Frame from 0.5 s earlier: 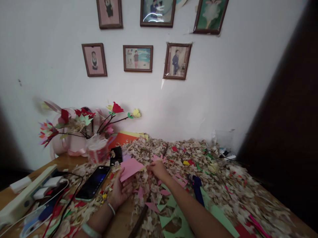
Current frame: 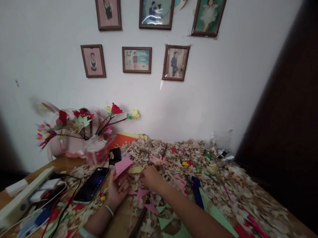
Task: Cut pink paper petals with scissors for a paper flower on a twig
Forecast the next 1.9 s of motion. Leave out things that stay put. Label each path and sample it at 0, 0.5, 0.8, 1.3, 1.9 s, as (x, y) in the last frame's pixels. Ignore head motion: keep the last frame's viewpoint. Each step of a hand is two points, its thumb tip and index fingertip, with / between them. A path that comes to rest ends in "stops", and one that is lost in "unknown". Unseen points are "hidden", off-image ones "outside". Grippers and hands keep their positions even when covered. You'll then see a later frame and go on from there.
pink paper sheet: (123, 167) (124, 171) (128, 173) (127, 176) (127, 176)
small pink paper petal: (142, 193) (153, 186) (159, 182) (162, 190) (170, 193)
left hand: (119, 170)/(124, 172) (119, 170)/(121, 183) (126, 174)/(126, 194) (143, 186)/(148, 187) (149, 190)/(147, 196)

